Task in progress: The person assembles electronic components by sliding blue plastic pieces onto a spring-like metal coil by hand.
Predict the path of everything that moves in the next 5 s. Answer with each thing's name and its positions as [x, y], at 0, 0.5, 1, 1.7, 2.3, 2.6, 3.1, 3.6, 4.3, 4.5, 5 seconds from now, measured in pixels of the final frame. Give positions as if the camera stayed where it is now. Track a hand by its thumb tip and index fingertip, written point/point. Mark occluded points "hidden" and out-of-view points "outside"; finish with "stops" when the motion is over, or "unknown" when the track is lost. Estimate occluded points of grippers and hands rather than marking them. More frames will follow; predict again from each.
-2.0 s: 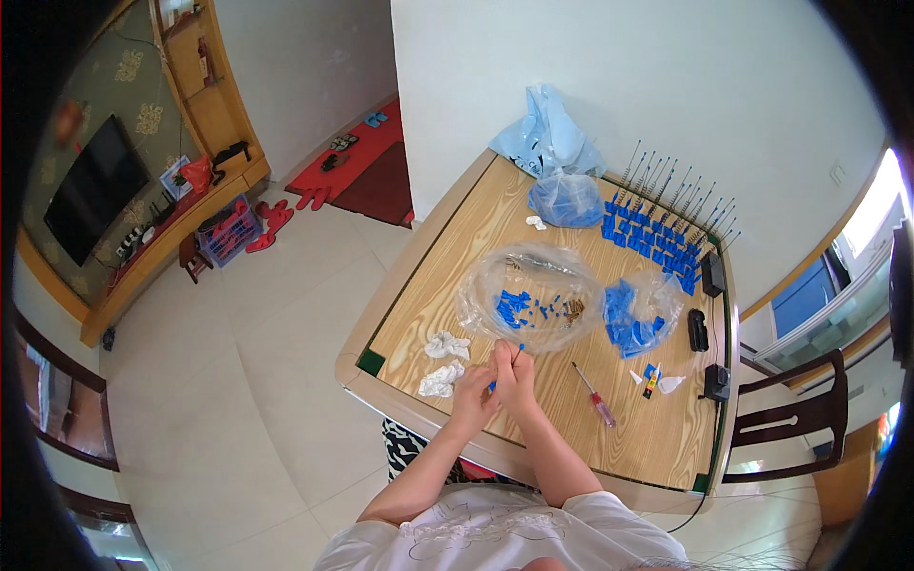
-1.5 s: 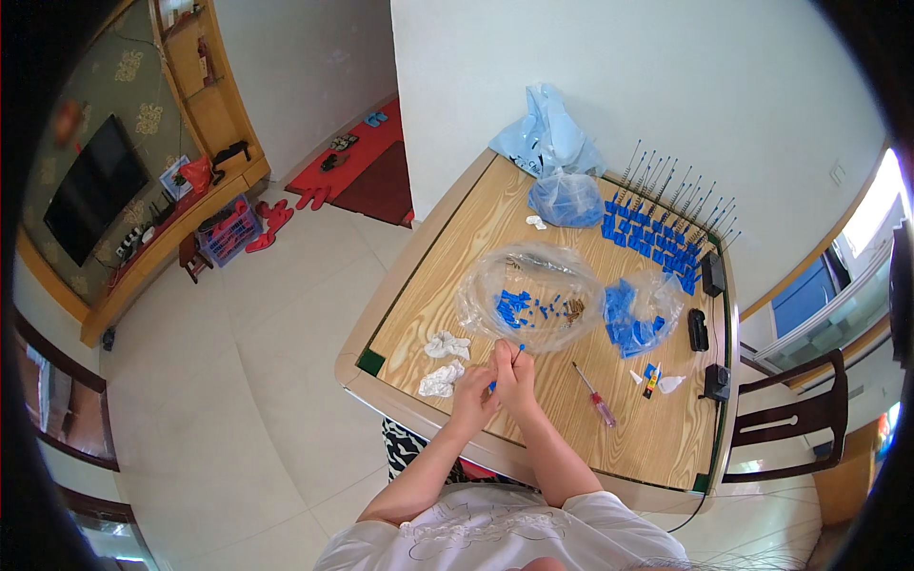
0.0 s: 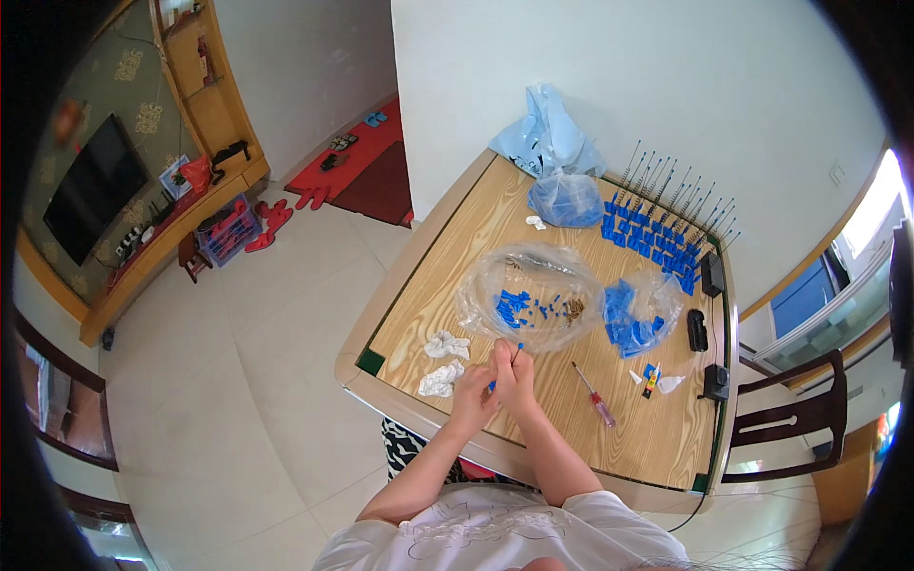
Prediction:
metal coil antenna with blue tip: [516, 353] [515, 354] [502, 355] [512, 356] [505, 368] [477, 324] [490, 319] stops
left hand: [499, 389]/[500, 373] [497, 389]/[500, 369] [502, 383]/[500, 374] [498, 388]/[498, 381] [500, 384]/[499, 377] [494, 358]/[492, 356] [496, 357]/[498, 355] stops
right hand: [498, 343]/[497, 366] [499, 343]/[496, 366] [494, 361]/[495, 364] [497, 350]/[497, 375] [502, 361]/[501, 350] [515, 371]/[511, 354] [503, 373]/[496, 369] stops

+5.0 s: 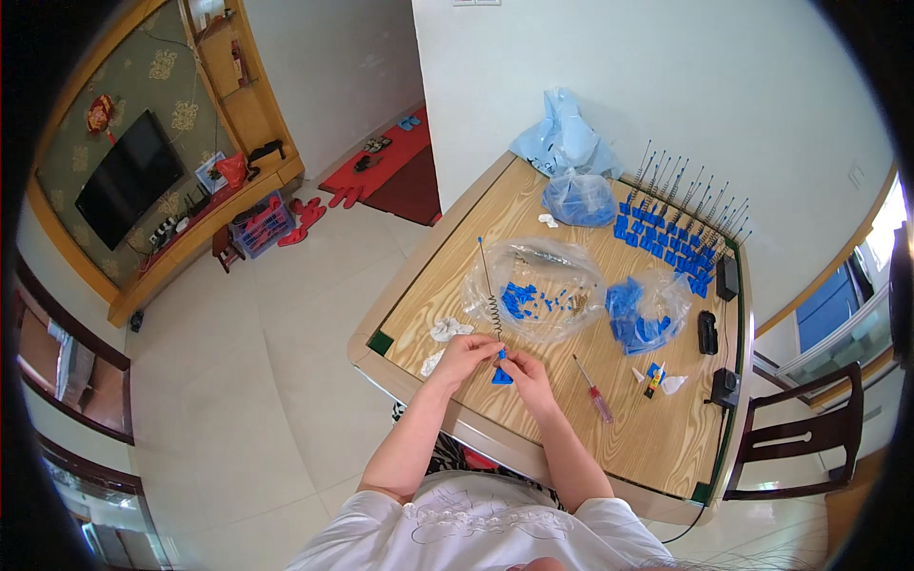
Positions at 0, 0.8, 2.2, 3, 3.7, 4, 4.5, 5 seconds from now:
metal coil antenna with blue tip: [494, 310] [487, 303] [469, 296] [473, 307] [515, 328] [516, 332] [524, 333] [541, 360]
left hand: [499, 346]/[502, 345] [492, 319]/[497, 316] [475, 314]/[481, 315] [479, 323]/[484, 328] [515, 347]/[515, 347] [515, 337]/[518, 337] [500, 337]/[503, 334] [497, 376]/[495, 361]
right hand: [503, 361]/[497, 361] [502, 362]/[495, 364] [499, 365]/[495, 366] [504, 372]/[506, 361] [515, 360]/[508, 362] [519, 360]/[513, 360] [524, 358]/[522, 360] [547, 387]/[545, 394]

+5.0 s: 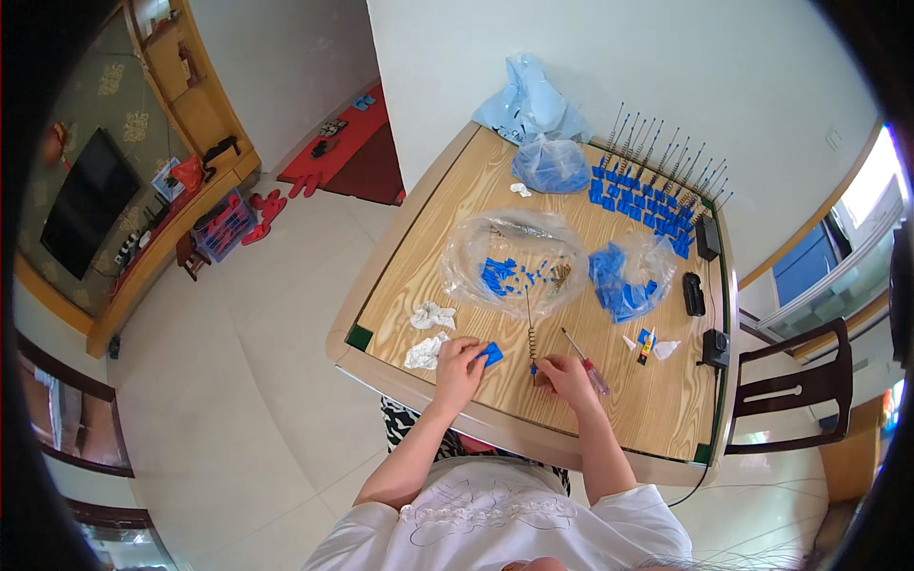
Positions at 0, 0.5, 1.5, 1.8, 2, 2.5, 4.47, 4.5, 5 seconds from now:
blue plastic base piece: [490, 354] [497, 358] [472, 363] [457, 358] [445, 347] [433, 342] stops
small white glue bottle: [664, 350] [664, 350] [673, 347] [630, 317] [543, 309] [478, 303] [486, 319] stops
left hand: [487, 359]/[484, 343] [494, 365]/[494, 348] [471, 361]/[468, 352] [459, 357]/[458, 346] [446, 343]/[447, 332] [432, 327]/[440, 326] [437, 324]/[437, 322] [436, 325]/[438, 322] [440, 334]/[438, 325]
right hand: [540, 364]/[538, 372] [616, 352]/[617, 346] [663, 346]/[674, 343] [621, 325]/[634, 315] [543, 322]/[552, 302] [479, 319]/[480, 296] [483, 335]/[483, 314] stops

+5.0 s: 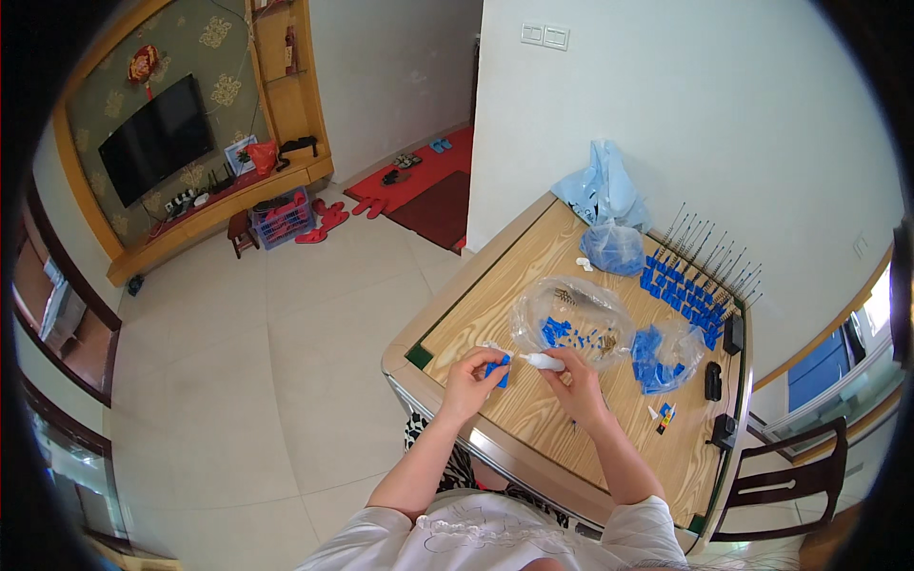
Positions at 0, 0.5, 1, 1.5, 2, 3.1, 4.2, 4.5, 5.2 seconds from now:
right hand: [546, 371]/[549, 353] [553, 362]/[552, 346] [557, 361]/[554, 344] stops

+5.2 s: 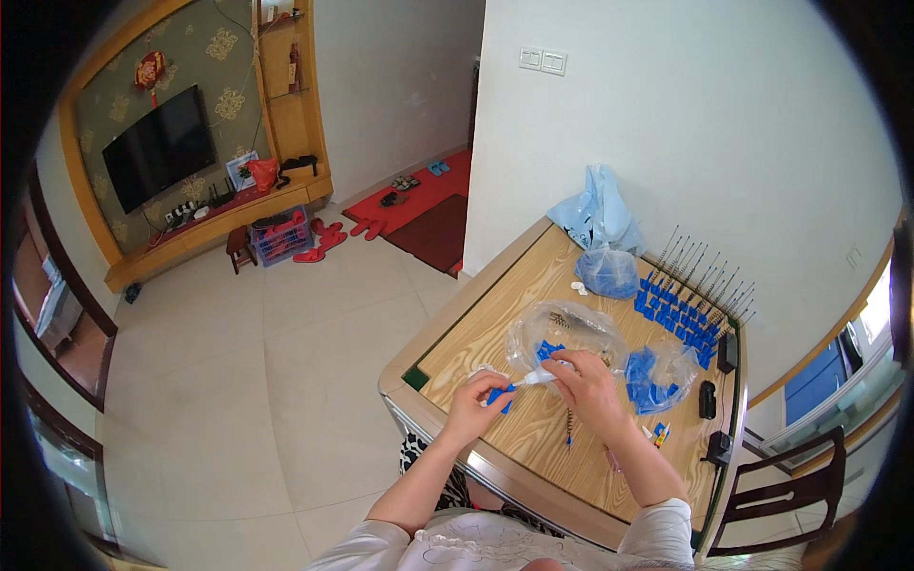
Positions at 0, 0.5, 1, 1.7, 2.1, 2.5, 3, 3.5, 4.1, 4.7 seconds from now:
metal coil antenna with blue tip: [568, 420] [568, 420] [568, 420] [568, 420] [568, 420] [568, 420] [569, 414] [598, 379] [544, 359] [542, 359]
small white glue bottle: [540, 377] [540, 377] [542, 378] [607, 372] [644, 409] [637, 415] stops
right hand: [561, 382]/[551, 365] [559, 383]/[551, 365] [561, 383]/[552, 366] [601, 381]/[609, 365] [636, 417]/[646, 409] [623, 427]/[633, 419] [569, 437]/[577, 439] [575, 397]/[577, 395] [532, 383]/[540, 377] [529, 383]/[537, 377]

